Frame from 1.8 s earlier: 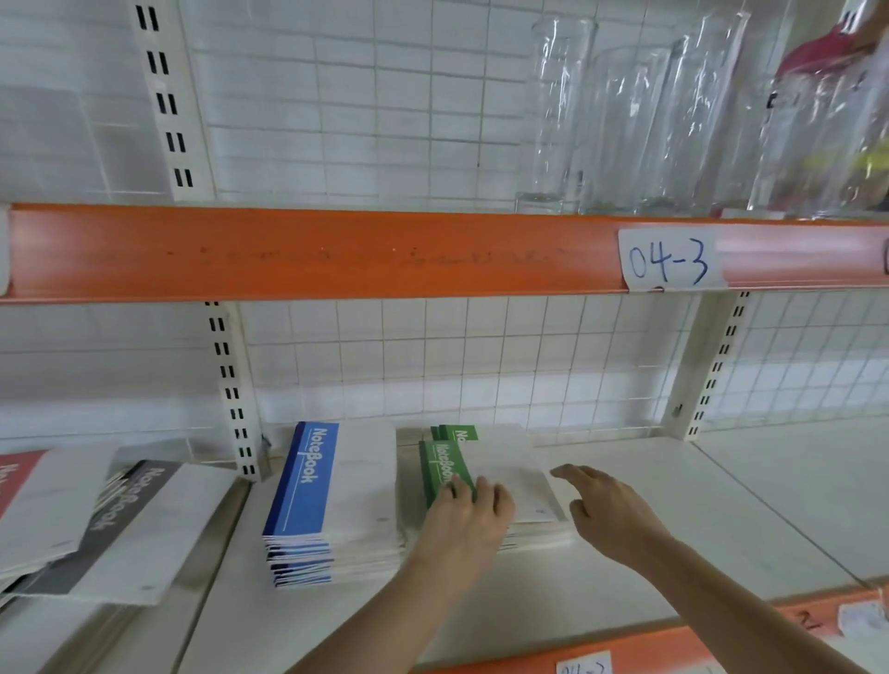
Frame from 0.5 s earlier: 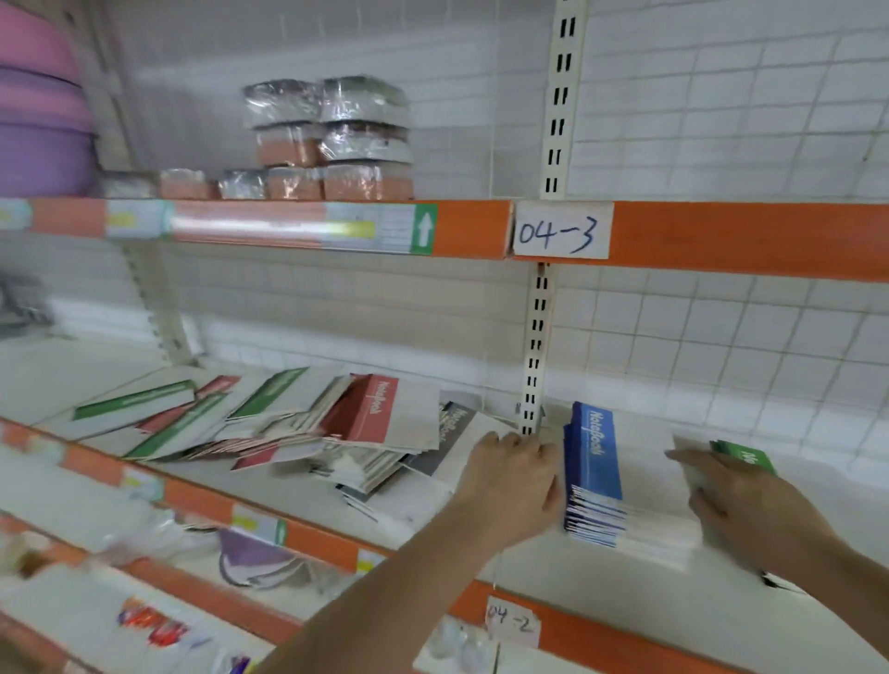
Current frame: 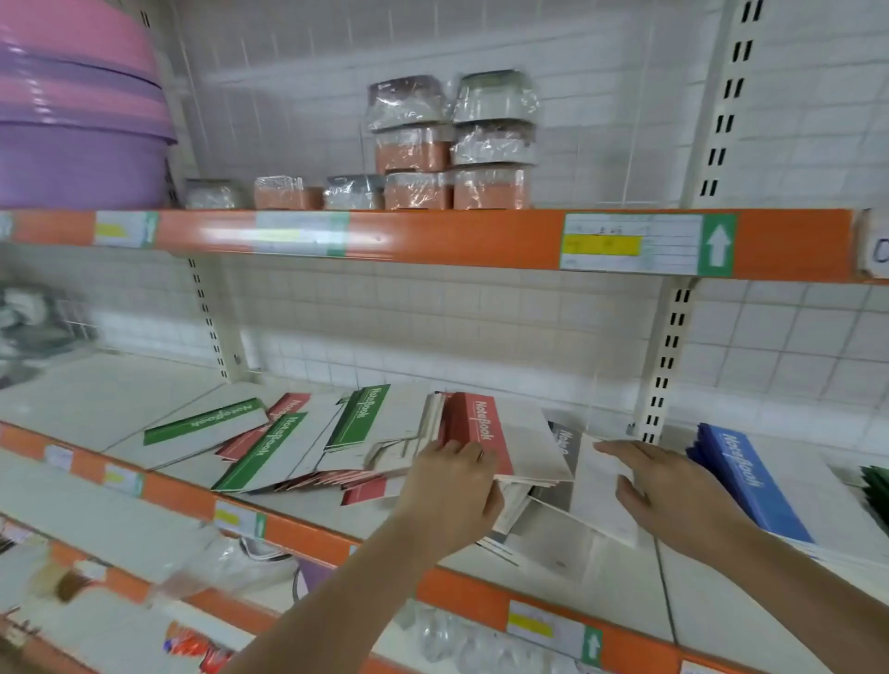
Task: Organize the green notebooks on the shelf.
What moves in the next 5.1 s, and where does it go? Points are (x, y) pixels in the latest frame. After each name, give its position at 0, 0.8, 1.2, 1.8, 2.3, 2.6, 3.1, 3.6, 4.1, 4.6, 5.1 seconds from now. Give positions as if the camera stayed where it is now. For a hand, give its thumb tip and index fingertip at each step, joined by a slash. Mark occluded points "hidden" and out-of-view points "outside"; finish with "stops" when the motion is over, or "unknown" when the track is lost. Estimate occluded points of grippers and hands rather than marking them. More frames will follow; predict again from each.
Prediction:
green and white notebook: (378, 414) (378, 414) (378, 414) (391, 423) (405, 418) (419, 417) (526, 431) (781, 491) outside outside hidden
green and white notebook: (285, 447) (285, 447) (285, 447) (285, 442) (290, 437) (283, 438) (383, 417) (611, 434) (839, 481) outside outside
left hand: (490, 484)/(477, 487) (299, 478)/(303, 466) (266, 522)/(288, 461) (283, 486)/(295, 429) (266, 468)/(285, 450) (232, 447)/(261, 421) (343, 416)/(380, 400) (606, 451)/(622, 426) (869, 503)/(874, 471) outside outside
right hand: (626, 505)/(601, 460) (375, 439)/(375, 401) (375, 440)/(370, 404) (407, 432)/(387, 425) (434, 441)/(403, 409) (480, 488)/(437, 435) (598, 520)/(548, 452) outside/(835, 499) outside outside outside

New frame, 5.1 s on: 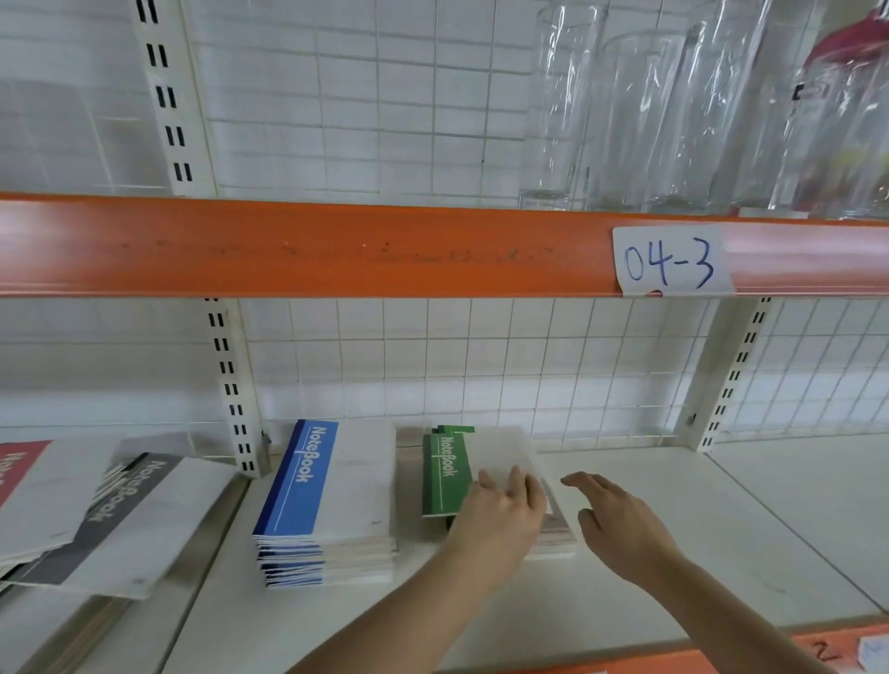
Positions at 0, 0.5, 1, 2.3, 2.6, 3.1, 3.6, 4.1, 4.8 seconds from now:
left hand: (485, 567)/(501, 504) (543, 526)/(526, 481) (410, 540)/(391, 531) outside outside outside outside outside outside
right hand: (586, 502)/(562, 470) (574, 506)/(546, 469) (486, 484)/(462, 437) outside outside outside outside outside outside

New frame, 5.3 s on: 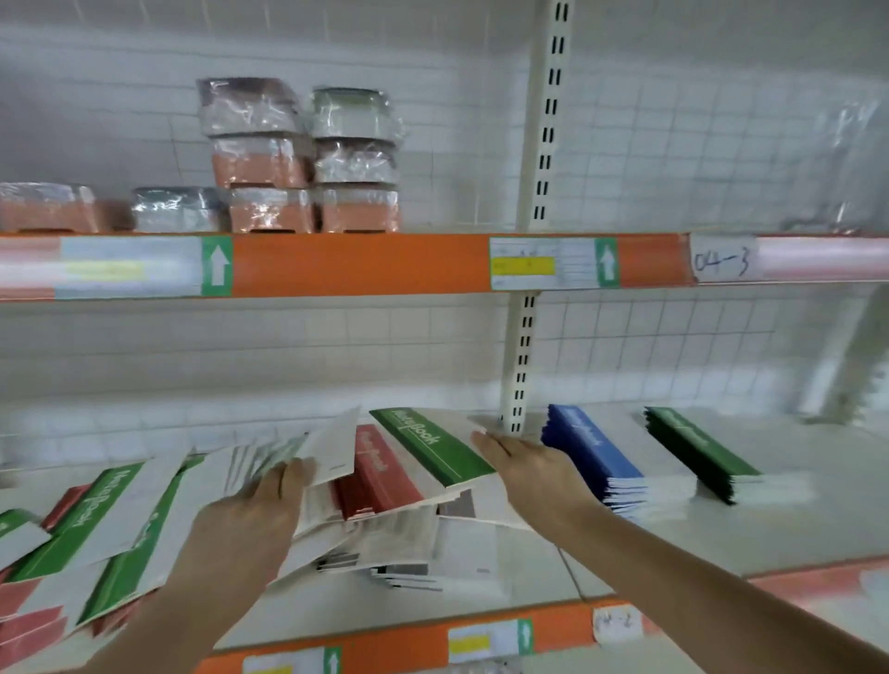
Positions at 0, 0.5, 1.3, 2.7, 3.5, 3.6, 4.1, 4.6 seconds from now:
green and white notebook: (473, 443) (632, 428) (734, 435) hidden hidden hidden hidden hidden
green and white notebook: (356, 461) (534, 426) (706, 425) (756, 430) hidden hidden hidden hidden

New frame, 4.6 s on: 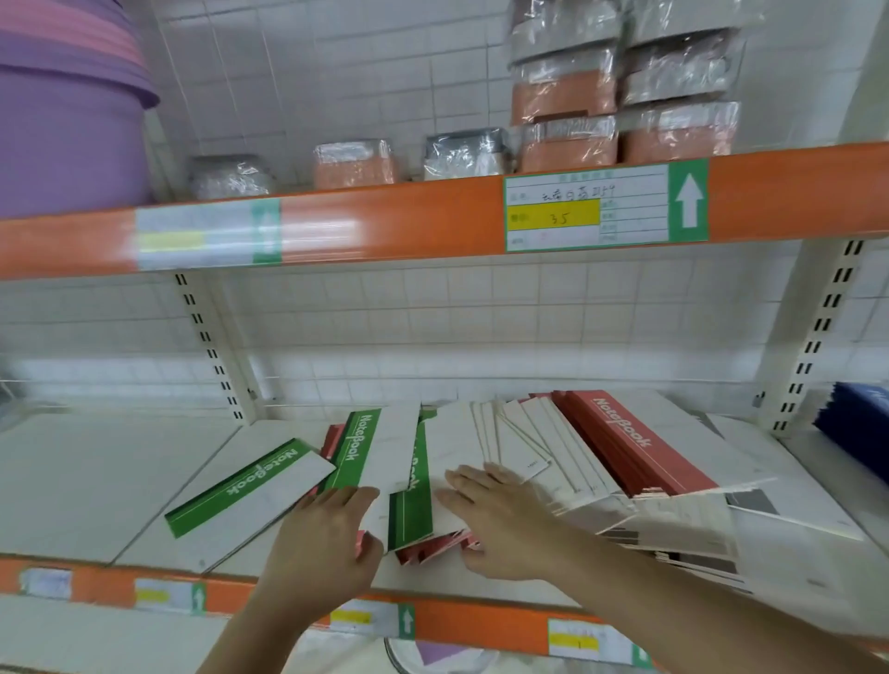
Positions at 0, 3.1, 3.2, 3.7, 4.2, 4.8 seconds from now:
green and white notebook: (442, 479) outside outside outside hidden hidden
green and white notebook: (375, 452) outside outside outside outside outside
left hand: (371, 544)/(377, 517) outside outside outside outside outside
right hand: (456, 536)/(433, 474) outside outside outside outside outside

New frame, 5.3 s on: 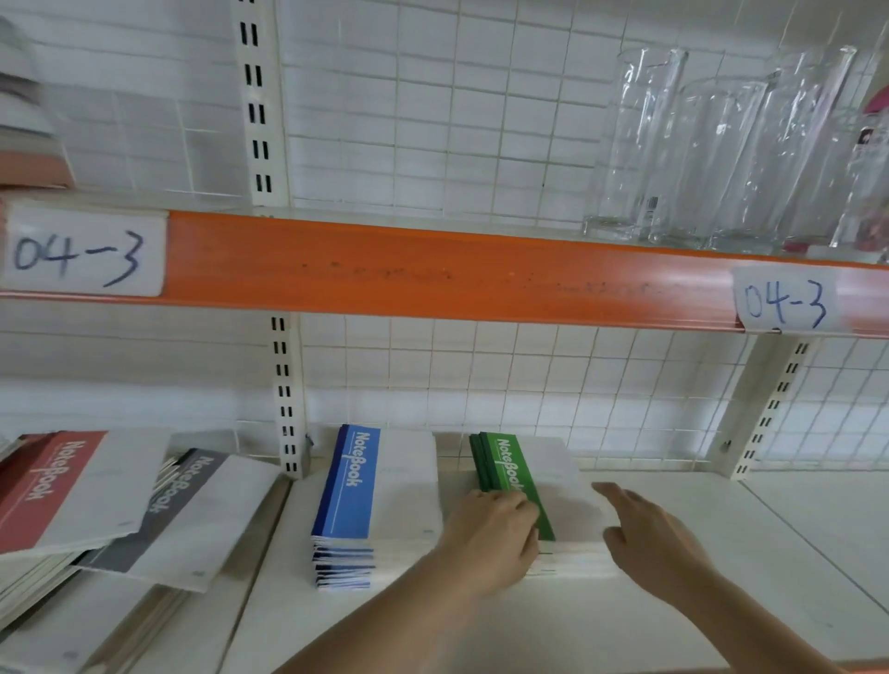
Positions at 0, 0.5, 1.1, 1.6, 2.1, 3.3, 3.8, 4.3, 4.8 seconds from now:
green and white notebook: hidden outside outside outside outside outside (14, 541) (411, 536) (534, 478)
green and white notebook: hidden hidden hidden hidden outside outside outside (136, 542) (351, 550)
left hand: (537, 528)/(528, 518) (256, 564)/(243, 531) outside outside outside outside unknown
right hand: (607, 519)/(589, 471) (449, 534)/(464, 488) (130, 575)/(135, 501) outside outside outside outside (454, 598)/(425, 550) (584, 534)/(550, 502)

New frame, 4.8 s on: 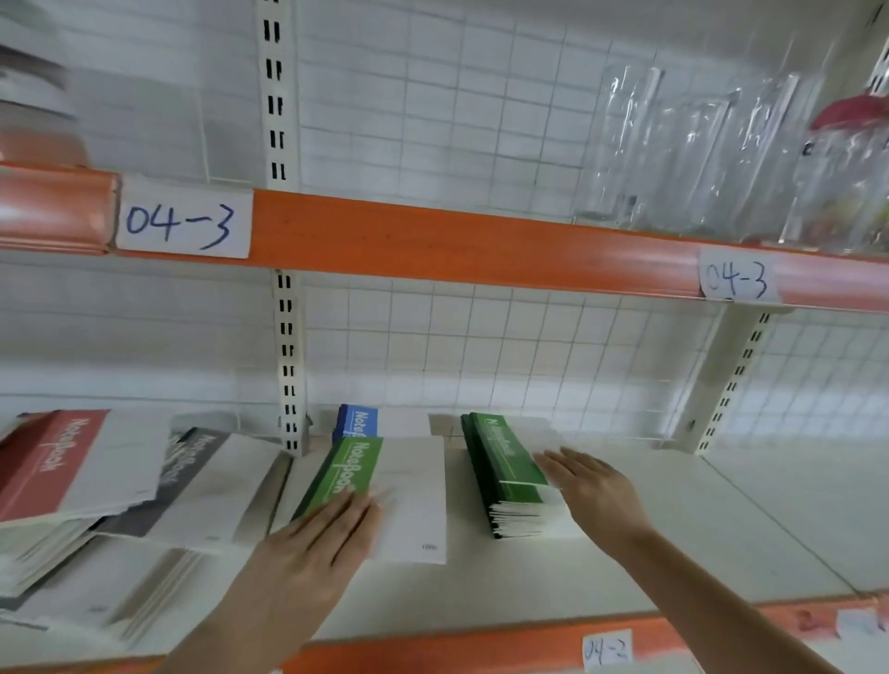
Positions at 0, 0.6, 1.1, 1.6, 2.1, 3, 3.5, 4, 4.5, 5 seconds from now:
green and white notebook: (375, 497) (521, 462) (536, 462) (532, 445) stops
left hand: (341, 529)/(372, 506) (507, 489)/(519, 461) (570, 490)/(549, 451) (425, 504)/(400, 510) (8, 584)/outside outside outside outside outside outside
right hand: (570, 495)/(541, 468) (591, 467)/(577, 436) (630, 478)/(613, 445) (533, 528)/(513, 469) (289, 550)/(246, 469) outside outside outside outside outside

